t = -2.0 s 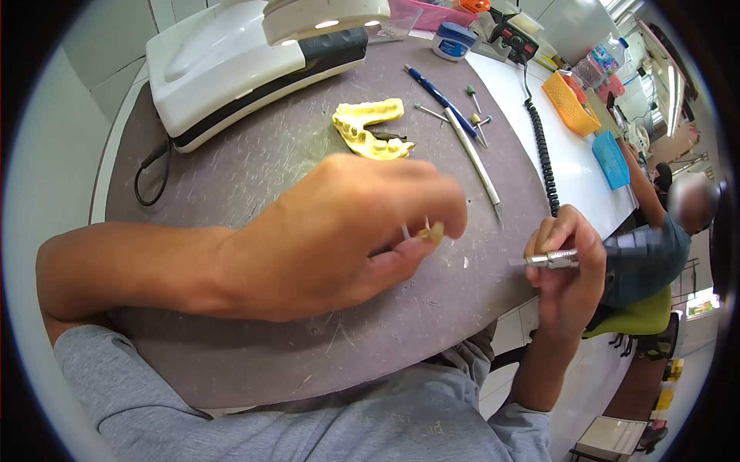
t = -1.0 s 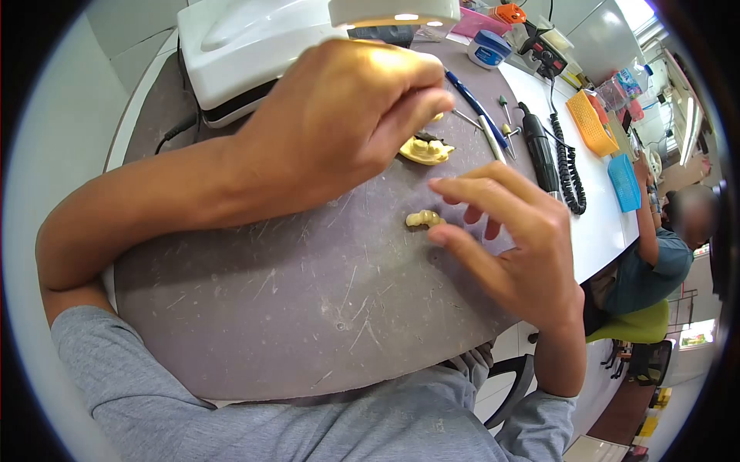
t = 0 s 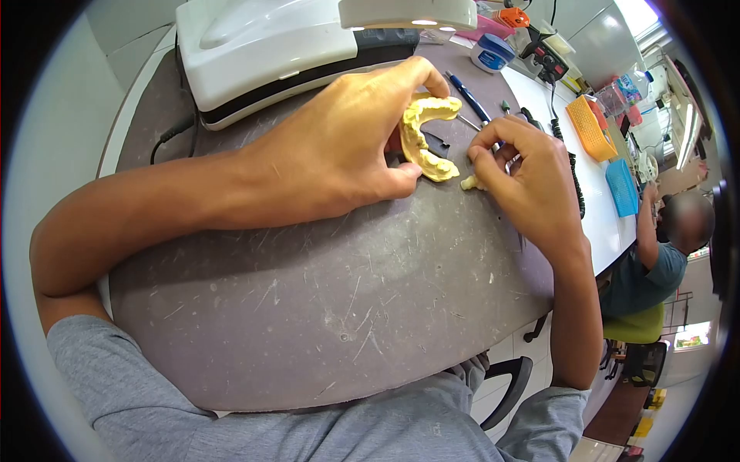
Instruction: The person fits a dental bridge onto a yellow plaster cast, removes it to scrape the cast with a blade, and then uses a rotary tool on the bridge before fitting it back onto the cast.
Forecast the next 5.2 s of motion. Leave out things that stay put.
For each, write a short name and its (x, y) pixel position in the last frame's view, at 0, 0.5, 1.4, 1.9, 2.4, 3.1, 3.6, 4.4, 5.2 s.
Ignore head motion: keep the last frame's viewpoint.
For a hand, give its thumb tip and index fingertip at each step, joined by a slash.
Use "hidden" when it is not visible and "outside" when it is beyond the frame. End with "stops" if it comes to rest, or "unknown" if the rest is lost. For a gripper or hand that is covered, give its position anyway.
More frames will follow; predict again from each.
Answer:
small tooth-colored dental bridge: (471, 182) (470, 185) (480, 195) (475, 210) (493, 201) (509, 191) (518, 166) (495, 174) (490, 176)
yellow plaster dental cast: (421, 136) (439, 124) (453, 126) (469, 133) (451, 135) (457, 149) (467, 162) hidden (476, 168)
left hand: (422, 164)/(439, 102) (436, 155)/(445, 89) (470, 154)/(465, 103) (480, 156)/(469, 113) (456, 149)/(452, 106) (455, 162)/(460, 116) (467, 188)/(470, 127) unknown
right hand: (479, 156)/(480, 150) (482, 197)/(483, 183) (489, 204)/(488, 187) (489, 227)/(487, 209) (496, 217)/(501, 195) (511, 202)/(512, 182) (521, 171)/(517, 149) (498, 173)/(494, 152) (490, 181)/(493, 147)

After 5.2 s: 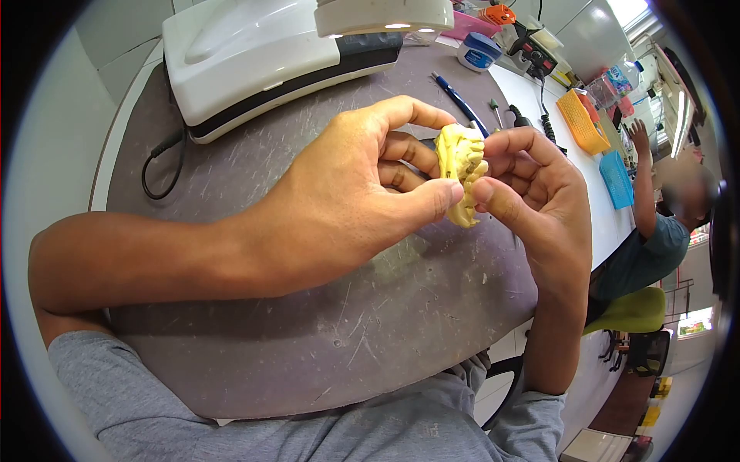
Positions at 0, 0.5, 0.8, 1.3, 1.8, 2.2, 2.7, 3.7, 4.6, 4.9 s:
small tooth-colored dental bridge: (475, 177) (474, 177) (478, 175) (479, 176) (491, 175) (496, 170) (495, 171) (497, 169) (498, 170) (489, 176)
right hand: (476, 182)/(479, 148) (471, 189)/(481, 149) (493, 167)/(489, 153) (471, 189)/(474, 170) (479, 191)/(481, 168) (482, 190)/(483, 161) (481, 192)/(485, 167) (487, 185)/(488, 171) (494, 181)/(487, 167) (486, 190)/(485, 167)

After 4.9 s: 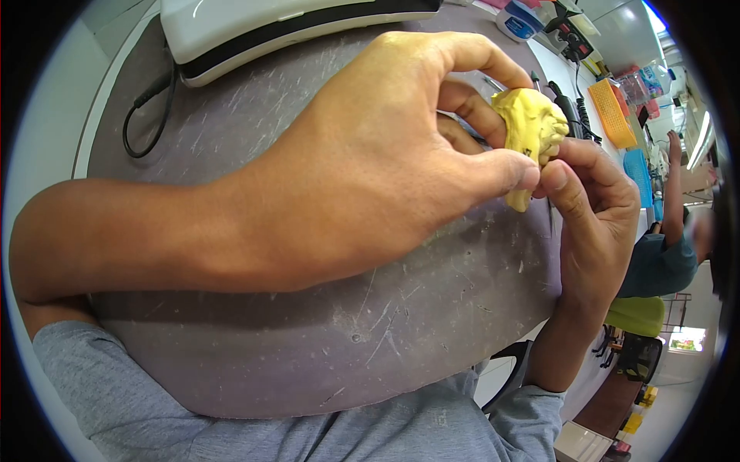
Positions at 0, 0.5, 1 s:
small tooth-colored dental bridge: (550, 152) (546, 152) (549, 180)
yellow plaster dental cast: (528, 137) (533, 138) (533, 152)
left hand: (544, 179)/(532, 107) (546, 177)/(531, 95) (531, 167)/(516, 105)
right hand: (549, 168)/(543, 141) (532, 174)/(533, 145) (521, 210)/(546, 146)

